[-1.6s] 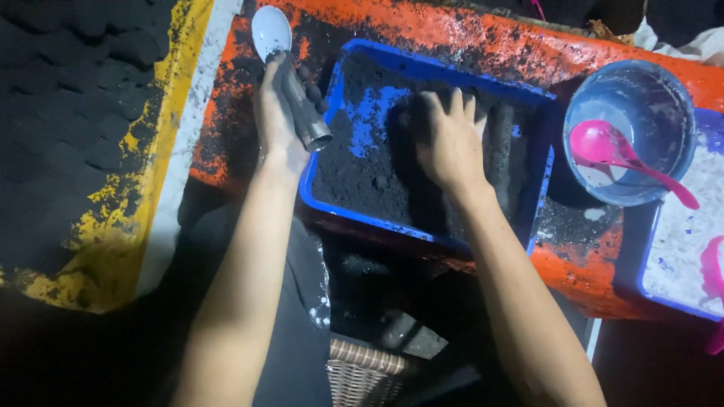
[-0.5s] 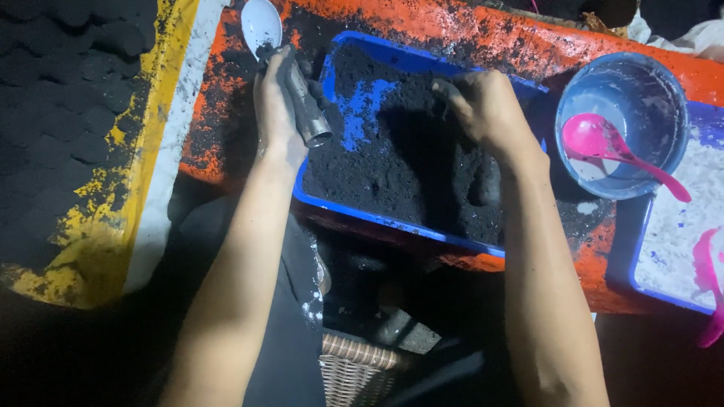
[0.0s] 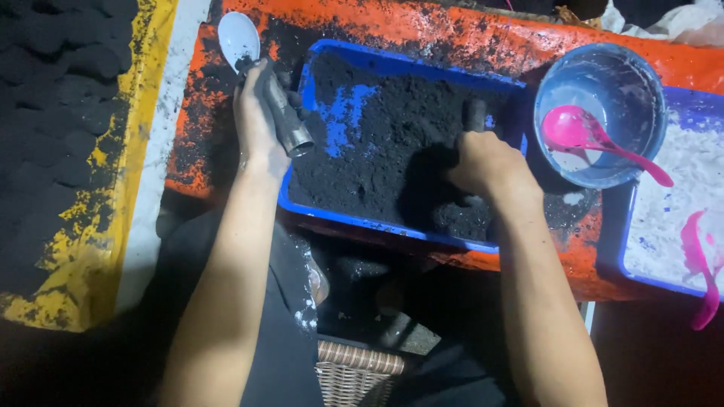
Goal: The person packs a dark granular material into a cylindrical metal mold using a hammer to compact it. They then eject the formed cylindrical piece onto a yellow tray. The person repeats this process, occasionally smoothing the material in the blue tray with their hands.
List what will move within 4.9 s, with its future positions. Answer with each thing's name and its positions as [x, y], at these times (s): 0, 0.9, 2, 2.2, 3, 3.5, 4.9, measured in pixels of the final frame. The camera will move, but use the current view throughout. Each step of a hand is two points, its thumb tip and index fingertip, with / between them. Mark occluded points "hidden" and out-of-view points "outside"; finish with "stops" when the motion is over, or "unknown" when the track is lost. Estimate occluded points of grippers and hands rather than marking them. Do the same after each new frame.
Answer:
cylindrical metal mold: [284, 115] [287, 118] [287, 119] [293, 118] [305, 120] [301, 117] [309, 122]
left hand: [262, 63]/[279, 74] [263, 66]/[280, 71] [263, 65]/[277, 74] [273, 66]/[282, 74] [284, 69]/[301, 81] [279, 65]/[300, 72] [290, 70]/[302, 79]
right hand: [455, 174]/[470, 165] [430, 146]/[440, 148] [310, 166]/[325, 149] [327, 165]/[332, 172] [462, 161]/[454, 162] [426, 143]/[428, 134] [426, 154]/[404, 121]

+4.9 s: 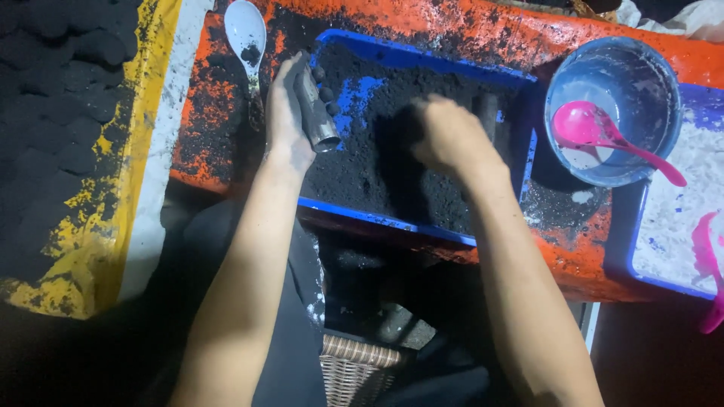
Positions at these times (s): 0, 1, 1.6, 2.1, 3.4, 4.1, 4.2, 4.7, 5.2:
left hand: [297, 56]/[309, 65] [297, 53]/[311, 63] [288, 53]/[299, 58] [287, 53]/[301, 57] [310, 62]/[315, 69] [307, 61]/[296, 65] [306, 61]/[303, 65] [307, 59]/[303, 63] [302, 56]/[301, 64]
right hand: [435, 146]/[412, 112] [414, 147]/[439, 155] [384, 169]/[418, 174] [435, 164]/[443, 160] [382, 157]/[392, 155] [415, 161]/[435, 161] [423, 143]/[446, 146] [465, 208]/[469, 212] [448, 211]/[458, 223]

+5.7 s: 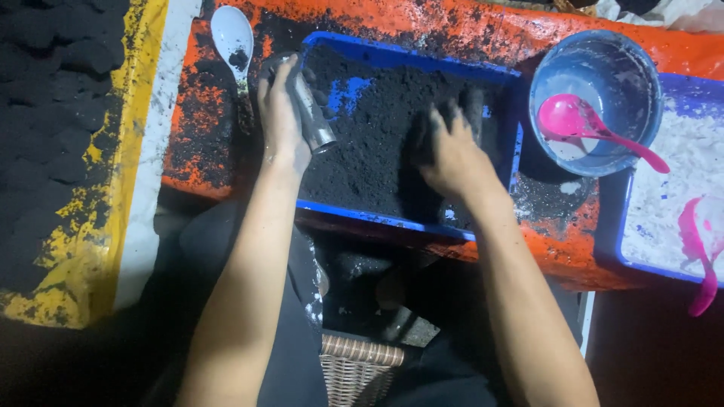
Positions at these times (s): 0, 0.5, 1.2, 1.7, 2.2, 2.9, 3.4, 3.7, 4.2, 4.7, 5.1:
cylindrical metal mold: [310, 112] [313, 111] [293, 104] [306, 85] [350, 96] [290, 57] [306, 69] [319, 75] stops
left hand: [290, 60]/[289, 66] [295, 61]/[272, 67] [269, 52]/[253, 59] [260, 61]/[289, 58] [321, 65]/[305, 86] [320, 67]/[290, 43] [327, 76]/[306, 50] [342, 85]/[323, 56] [345, 85]/[328, 62] stops
right hand: [424, 173]/[432, 106] [340, 139]/[370, 81] [327, 170]/[325, 104] [342, 154]/[320, 143] [355, 99]/[365, 71] [359, 163]/[365, 106] [319, 168]/[322, 152] [367, 98]/[368, 104] [402, 85]/[401, 91] [387, 105]/[430, 91] [403, 111]/[408, 116]

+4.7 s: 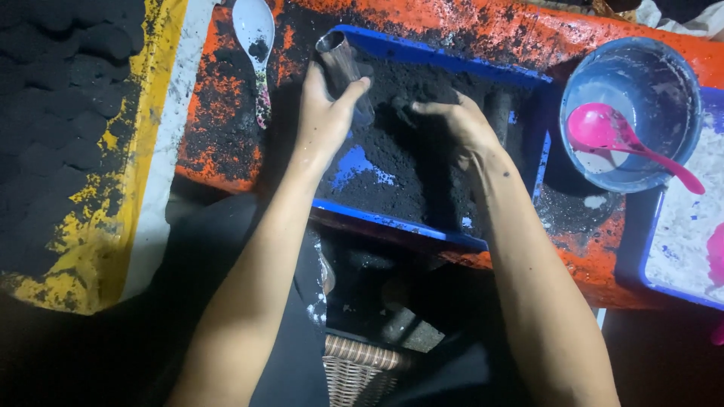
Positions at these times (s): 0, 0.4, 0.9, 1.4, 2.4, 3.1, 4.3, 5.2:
cylindrical metal mold: [344, 72] [344, 73] [348, 74] [344, 71] [331, 63] [378, 91] [391, 114] [390, 111]
left hand: [366, 79]/[349, 58] [366, 80]/[349, 61] [370, 81]/[352, 60] [365, 77]/[350, 60] [350, 71]/[334, 54] [395, 108]/[365, 67] [403, 136]/[392, 112] [400, 134]/[393, 111]
right hand: [412, 106]/[457, 92] [428, 112]/[433, 118] [436, 112]/[437, 99] [383, 135]/[415, 82] [423, 188]/[432, 123] [410, 204]/[392, 182] [411, 163]/[422, 115] [351, 196]/[353, 198]

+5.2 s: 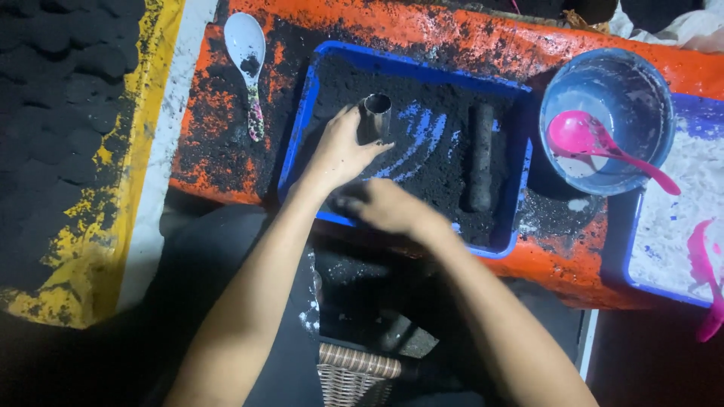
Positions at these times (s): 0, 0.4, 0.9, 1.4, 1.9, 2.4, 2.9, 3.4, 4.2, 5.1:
cylindrical metal mold: [374, 122] [383, 124] [384, 124] [385, 127] [382, 126] [387, 129] [385, 135] [379, 131] [384, 128] [377, 127]
left hand: [385, 143]/[378, 122] [395, 144]/[387, 115] [394, 144]/[387, 119] [390, 142]/[383, 121] [391, 147]/[382, 124] [386, 152]/[380, 109] [395, 156]/[396, 132] [391, 149]/[385, 120] [386, 149]/[387, 143] [392, 149]/[376, 132]
right hand: [340, 203]/[342, 205] [457, 51]/[435, 61] [424, 100]/[432, 109] [362, 209]/[382, 180] [365, 202]/[372, 203] [464, 54]/[432, 50] [411, 112]/[428, 79] [399, 158]/[397, 138] [471, 67]/[427, 83] [316, 207]/[326, 203]

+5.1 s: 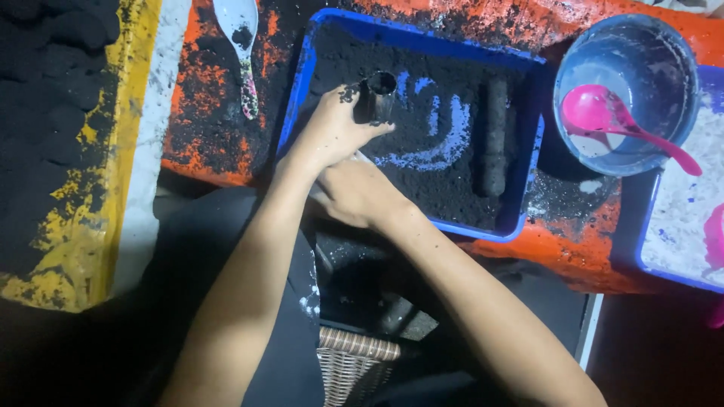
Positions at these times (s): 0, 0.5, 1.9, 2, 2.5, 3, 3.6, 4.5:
cylindrical metal mold: [378, 98] [380, 96] [380, 98] [380, 97] [385, 102] [384, 104] [382, 109] [376, 118]
dark tamping rod: [494, 137] [494, 137] [494, 137] [494, 137] [494, 137] [494, 137] [435, 136] [334, 82]
left hand: [394, 123]/[377, 105] [393, 118]/[377, 100] [392, 123]/[378, 98] [393, 123]/[379, 98] [395, 131]/[380, 96] [396, 124]/[384, 94] [390, 137]/[380, 117] [389, 139]/[379, 123]
right hand: [313, 186]/[324, 182] [409, 152]/[411, 153] [313, 193]/[325, 194] [314, 189]/[324, 188] [438, 70]/[443, 70] [475, 87]/[484, 84] [483, 153]/[512, 114] [469, 51]/[481, 36]

